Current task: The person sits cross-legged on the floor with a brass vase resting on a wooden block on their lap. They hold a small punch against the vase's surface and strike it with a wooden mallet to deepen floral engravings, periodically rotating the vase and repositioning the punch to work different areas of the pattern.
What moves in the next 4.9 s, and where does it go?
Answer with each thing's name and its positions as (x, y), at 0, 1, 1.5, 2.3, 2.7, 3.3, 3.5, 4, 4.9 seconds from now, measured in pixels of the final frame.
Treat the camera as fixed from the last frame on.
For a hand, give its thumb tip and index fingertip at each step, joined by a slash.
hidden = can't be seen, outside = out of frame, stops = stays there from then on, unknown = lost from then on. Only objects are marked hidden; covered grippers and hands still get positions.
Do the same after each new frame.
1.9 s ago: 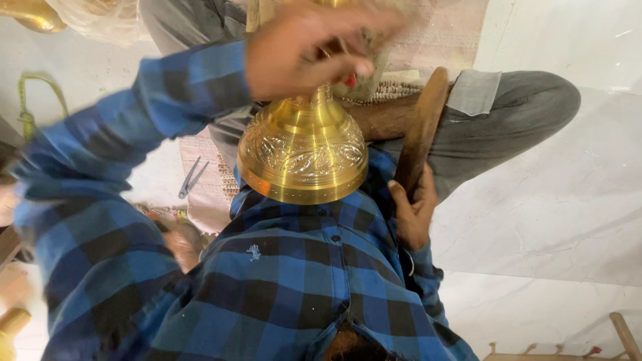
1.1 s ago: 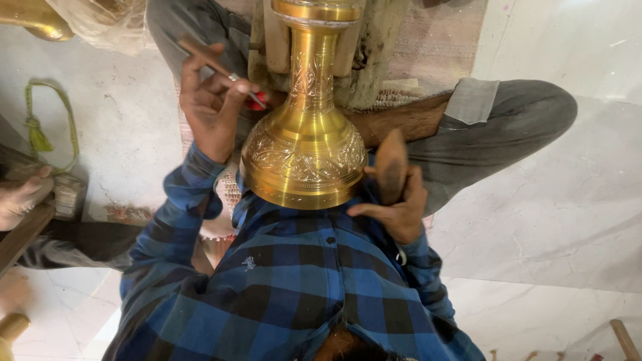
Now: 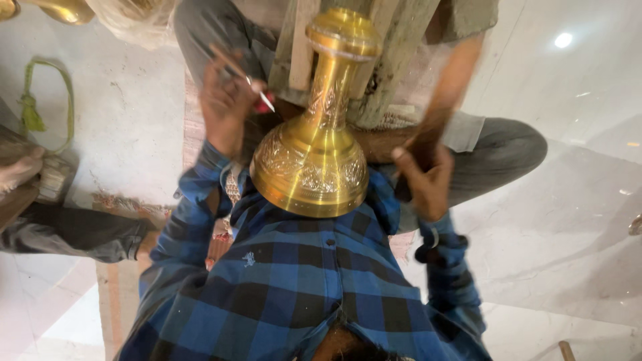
small engraving punch: (243, 77) (267, 104) (253, 94) (255, 101) (322, 76) (280, 47) (280, 49) (310, 48) (330, 88)
flat wooden mallet: (444, 103) (383, 125) (395, 138) (397, 134) (465, 96) (454, 92) (442, 90) (445, 81) (432, 101)
left hand: (260, 79)/(238, 44) (284, 120)/(273, 92) (270, 93)/(257, 71) (264, 106)/(262, 90) (333, 94)/(329, 68) (293, 61)/(282, 33) (303, 65)/(287, 29) (325, 68)/(309, 30) (339, 109)/(335, 68)
right hand: (398, 154)/(407, 148) (375, 149)/(373, 140) (373, 177)/(380, 158) (376, 163)/(378, 153) (431, 146)/(445, 125) (429, 142)/(464, 110) (430, 139)/(462, 107) (435, 133)/(471, 100) (429, 133)/(452, 112)

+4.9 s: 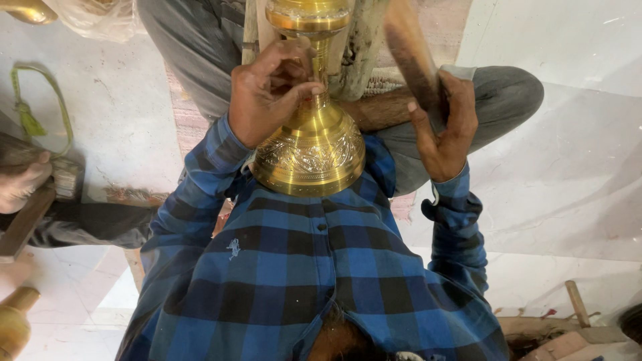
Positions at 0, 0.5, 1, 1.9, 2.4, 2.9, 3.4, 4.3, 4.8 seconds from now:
small engraving punch: (306, 65) (319, 76) (287, 67) (347, 96) (345, 94) (344, 97) (345, 98) (350, 106) (334, 73)
flat wooden mallet: (415, 65) (399, 55) (402, 52) (423, 118) (414, 114) (415, 118) (421, 118) (509, 151) (412, 95)
left hand: (318, 85)/(308, 43) (319, 96)/(319, 56) (295, 78)/(280, 43) (332, 116)/(360, 97) (335, 112)/(365, 92) (335, 116)/(367, 94) (334, 114)/(369, 93) (333, 115)/(374, 96) (332, 99)/(339, 39)
right hand: (414, 100)/(437, 75) (420, 94)/(436, 56) (422, 91)/(436, 49) (423, 156)/(451, 123) (434, 156)/(457, 118) (432, 152)/(461, 122) (432, 151)/(466, 123) (441, 151)/(486, 136) (420, 136)/(435, 100)

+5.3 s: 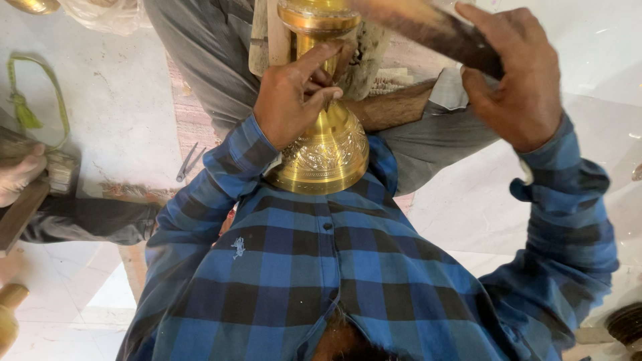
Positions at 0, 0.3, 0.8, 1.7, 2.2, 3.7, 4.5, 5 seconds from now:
flat wooden mallet: (431, 30) (475, 27) (430, 25) (417, 38) (441, 34) (421, 44) (469, 38) (463, 40)
left hand: (336, 92)/(339, 41) (336, 92)/(340, 41) (336, 94)/(340, 45) (337, 92)/(345, 42) (335, 98)/(339, 54) (337, 93)/(343, 50) stops
right hand: (471, 65)/(472, 12) (480, 56)/(475, 2) (480, 53)/(473, 7) (472, 58)/(472, 19) (464, 74)/(467, 23) (479, 72)/(470, 26) (464, 75)/(475, 24) (461, 78)/(467, 34)

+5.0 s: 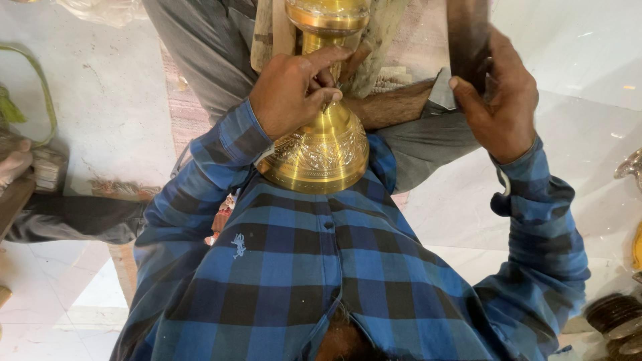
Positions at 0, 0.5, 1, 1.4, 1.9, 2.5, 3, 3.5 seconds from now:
small engraving punch: (351, 66) (352, 68) (352, 70) (352, 72) (352, 73) (267, 17) (298, 29) (295, 19)
flat wooden mallet: (468, 42) (457, 46) (450, 45) (477, 44) (479, 46) (488, 38) (494, 3) outside
left hand: (339, 92)/(348, 51) (339, 94)/(350, 51) (336, 92)/(351, 49) (338, 93)/(352, 49) (337, 97)/(353, 55) (277, 18)/outside (355, 57)/(294, 22) (362, 40)/(292, 1)
right hand: (463, 79)/(472, 36) (455, 85)/(468, 39) (463, 89)/(479, 37) (460, 88)/(467, 45) (455, 96)/(469, 48) (467, 26)/outside unknown

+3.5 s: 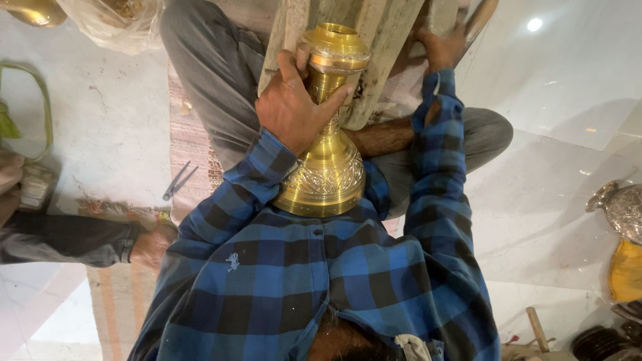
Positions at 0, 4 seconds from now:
engraved brass vase: (324, 142) (338, 23)
grey-green support slab: (444, 16) (276, 99)
right hand: (405, 3)/outside (343, 84)/(424, 24)

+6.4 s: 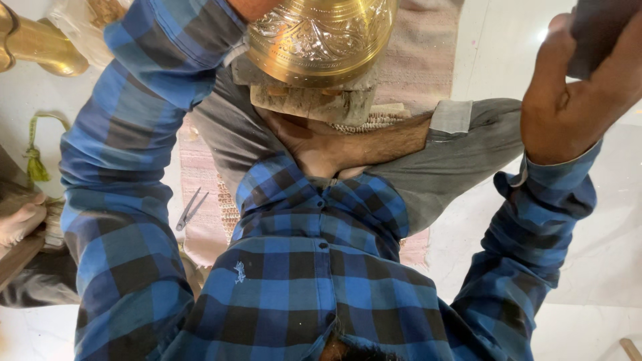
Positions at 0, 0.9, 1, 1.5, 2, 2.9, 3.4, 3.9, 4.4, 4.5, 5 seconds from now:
flat wooden mallet: (599, 35) outside outside outside outside outside outside outside outside outside outside
right hand: (564, 52)/(602, 2) (564, 41)/outside (549, 37)/outside (535, 4)/outside (535, 2)/outside (548, 22)/outside (557, 22)/outside (562, 23)/outside (561, 22)/outside (566, 18)/outside (556, 25)/outside

